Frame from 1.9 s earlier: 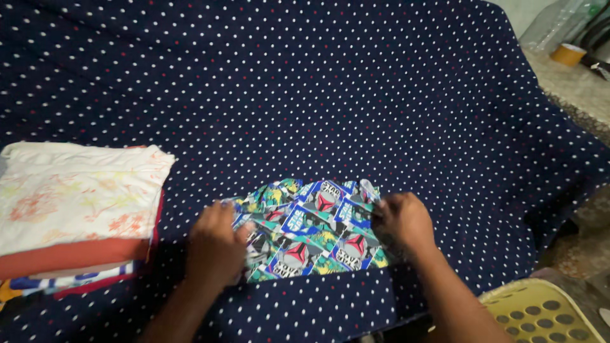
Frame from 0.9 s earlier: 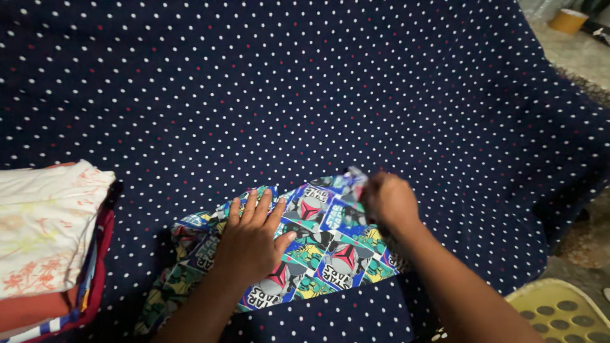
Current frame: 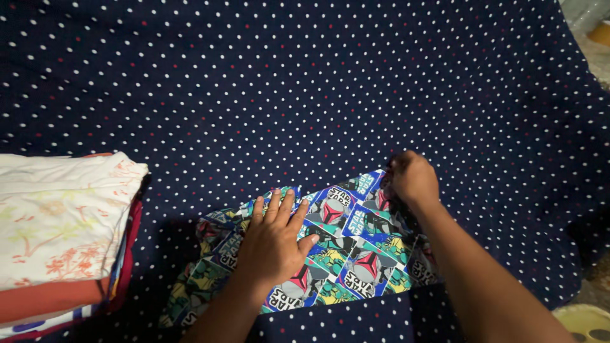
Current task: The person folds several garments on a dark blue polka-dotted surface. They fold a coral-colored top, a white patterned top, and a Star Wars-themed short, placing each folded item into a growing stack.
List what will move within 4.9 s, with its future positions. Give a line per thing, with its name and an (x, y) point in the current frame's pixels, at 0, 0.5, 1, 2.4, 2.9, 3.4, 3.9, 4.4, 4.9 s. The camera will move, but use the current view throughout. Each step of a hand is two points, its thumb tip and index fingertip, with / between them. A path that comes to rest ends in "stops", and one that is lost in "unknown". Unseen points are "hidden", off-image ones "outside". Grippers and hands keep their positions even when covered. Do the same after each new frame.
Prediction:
Star Wars print shorts: (319, 248) (302, 257) (305, 247) (302, 248) (314, 267) (292, 278) (296, 276) (289, 280) (304, 275)
left hand: (318, 237)/(304, 201) (289, 217)/(281, 182) (276, 222)/(259, 184) (220, 147)/(228, 164) (224, 298)/(224, 290) (204, 257)/(208, 244) (206, 257)/(202, 231) (241, 283)/(224, 242) (285, 264)/(272, 227)
right hand: (396, 162)/(398, 162) (337, 195)/(341, 175) (285, 174)/(294, 179) (410, 211)/(413, 207) (428, 248)/(416, 240) (262, 263)/(263, 255) (263, 260)/(262, 241) (294, 275)/(304, 232) (416, 231)/(424, 233)

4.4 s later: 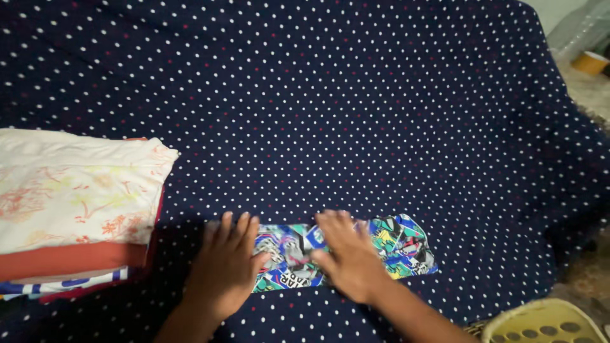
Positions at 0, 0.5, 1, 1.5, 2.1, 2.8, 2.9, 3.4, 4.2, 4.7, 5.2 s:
Star Wars print shorts: (310, 253) (321, 253) (326, 248) (326, 251) (315, 257) (314, 257) (315, 255) (315, 259) (323, 256) (319, 256) (327, 253)
left hand: (269, 253)/(255, 217) (307, 239)/(295, 207) (320, 260)/(306, 207) (308, 255)/(297, 212) (234, 240)/(213, 241) (225, 234)/(218, 237) (227, 237)/(223, 241) (231, 256)/(216, 233) (237, 226)/(219, 222) (219, 220)/(214, 217) (239, 215)/(240, 219)
right hand: (314, 251)/(322, 214) (423, 219)/(430, 223) (420, 224)/(426, 231) (441, 229)/(448, 232) (308, 230)/(314, 237) (358, 255)/(358, 249) (375, 260)/(377, 253) (388, 255)/(385, 254) (308, 229)/(308, 226) (342, 246)/(343, 217) (414, 219)/(418, 219)

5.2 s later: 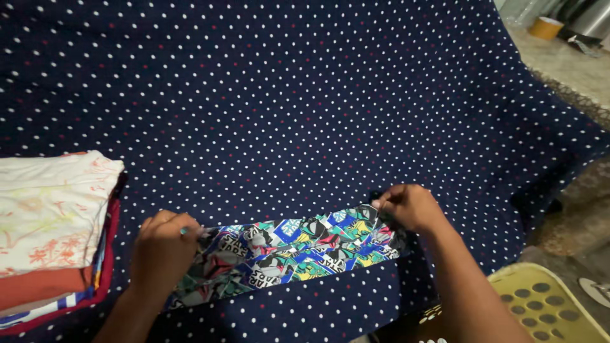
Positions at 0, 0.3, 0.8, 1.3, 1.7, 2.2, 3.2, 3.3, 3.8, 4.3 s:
Star Wars print shorts: (291, 252) (291, 251) (292, 252) (291, 248) (291, 250) (291, 251) (282, 253) (283, 253) (268, 255) (256, 263)
left hand: (191, 225)/(193, 228) (196, 226)/(191, 228) (191, 224)/(184, 228) (244, 283)/(241, 262) (220, 270)/(228, 255) (273, 257)/(263, 213) (354, 284)/(328, 230) (358, 287)/(331, 231) (325, 233)/(304, 205) (261, 220)/(246, 200)
right hand: (375, 205)/(381, 204) (369, 200)/(376, 198) (375, 192)/(387, 196) (379, 250)/(373, 233) (402, 245)/(396, 242) (323, 228)/(328, 196) (377, 240)/(380, 234) (375, 238)/(377, 232) (361, 212)/(368, 185) (306, 228)/(304, 217)

